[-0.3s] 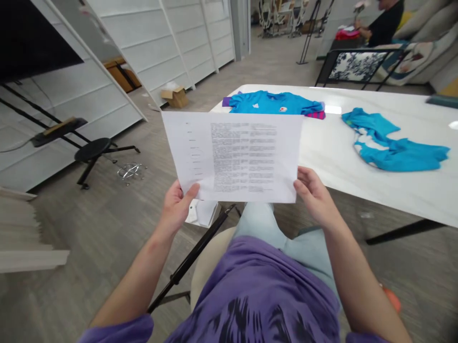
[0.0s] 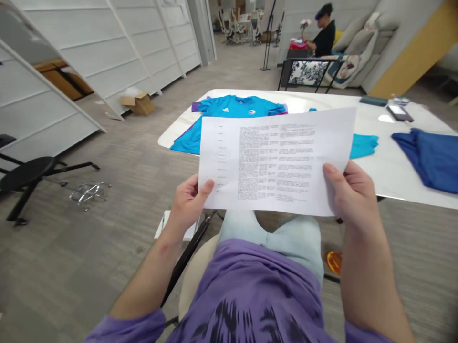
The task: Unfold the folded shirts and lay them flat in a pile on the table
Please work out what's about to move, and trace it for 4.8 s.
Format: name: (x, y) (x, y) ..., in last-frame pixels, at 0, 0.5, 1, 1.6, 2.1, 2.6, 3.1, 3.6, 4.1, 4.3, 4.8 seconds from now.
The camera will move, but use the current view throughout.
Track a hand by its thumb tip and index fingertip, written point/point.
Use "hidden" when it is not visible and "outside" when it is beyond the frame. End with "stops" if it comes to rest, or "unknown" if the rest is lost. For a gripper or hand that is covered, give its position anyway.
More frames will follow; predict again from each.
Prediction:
printed paper sheet: (273, 162) (302, 162) (304, 158) (294, 154) (287, 152) (277, 148) (269, 147) (269, 148) (266, 145) stops
left hand: (216, 184)/(215, 180) (220, 173)/(222, 173) (216, 168)/(219, 171) (210, 167)/(208, 179) (210, 167)/(208, 176) (209, 167)/(205, 176) (209, 165)/(205, 173) stops
right hand: (325, 166)/(321, 159) (371, 177)/(374, 168) (375, 181)/(376, 171) (372, 182)/(373, 174) (360, 182)/(365, 170) (360, 182)/(362, 170) (364, 182)/(357, 168) (365, 184)/(356, 168) (364, 183)/(353, 169) stops

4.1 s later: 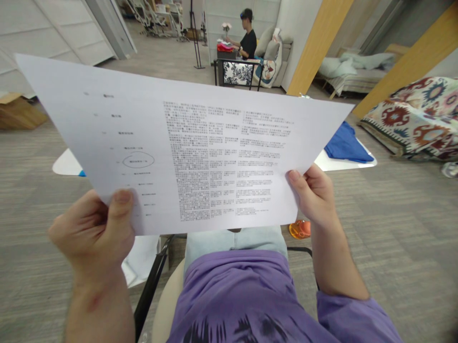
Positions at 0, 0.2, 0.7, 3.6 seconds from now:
left hand: (129, 194)/(125, 207) (131, 193)/(124, 205) (129, 193)/(125, 205) (201, 151)/(202, 137)
right hand: (289, 175)/(281, 162) (289, 173)/(282, 163) (288, 173)/(281, 163) (280, 90)/(283, 94)

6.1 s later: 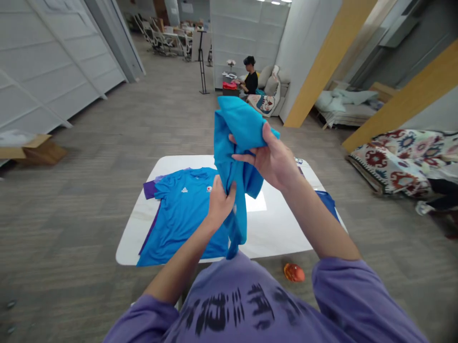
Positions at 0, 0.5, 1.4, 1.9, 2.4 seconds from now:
turquoise T-shirt with green logo: (238, 157) (339, 189) (264, 241) (209, 246) (186, 189)
left hand: (238, 183)/(232, 176) (254, 163)/(247, 170) (229, 264)/(219, 249) (92, 252)/(82, 243) (167, 158)/(162, 161)
right hand: (264, 115)/(242, 115) (415, 146)/(391, 117) (318, 236)/(305, 216) (262, 227)/(264, 221) (209, 161)/(214, 162)

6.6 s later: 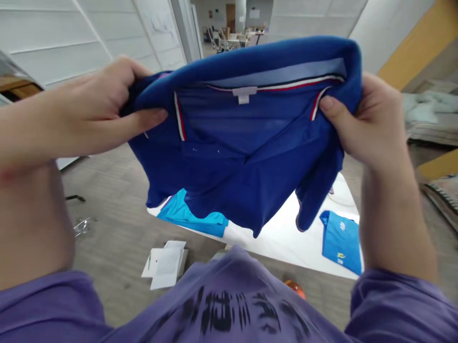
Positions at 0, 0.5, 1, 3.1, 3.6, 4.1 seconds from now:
dark blue polo shirt: (240, 148) (156, 158) (187, 164) (232, 189) stops
blue Yantai marathon T-shirt: (341, 241) (341, 241) (341, 241) (359, 227) (332, 222) (302, 170)
right hand: (319, 101)/(314, 91) (237, 126)/(230, 124) (207, 120)/(213, 122) (362, 236)/(356, 243) (373, 254)/(366, 255) (309, 180)/(302, 161)

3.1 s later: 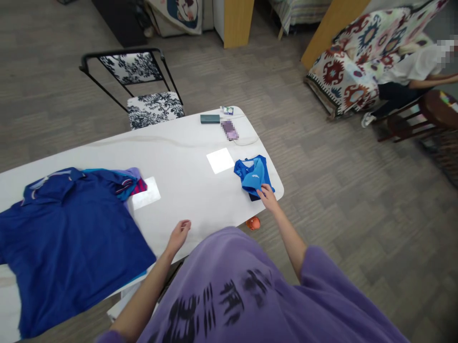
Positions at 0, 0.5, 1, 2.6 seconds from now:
blue Yantai marathon T-shirt: (254, 175) (211, 213) outside outside
left hand: (196, 217)/(190, 224) (224, 171)/(226, 176) unknown
right hand: (254, 190)/(254, 196) (242, 244)/(243, 238) (38, 273)/(27, 213) outside

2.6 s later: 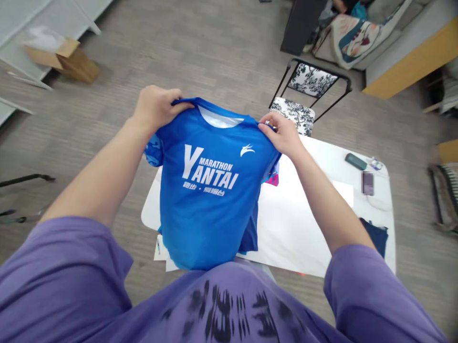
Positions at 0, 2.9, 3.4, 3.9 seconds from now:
left hand: (192, 105)/(172, 104) outside (443, 286)/(392, 252) (348, 277)/(325, 251)
right hand: (256, 124)/(259, 121) outside outside unknown

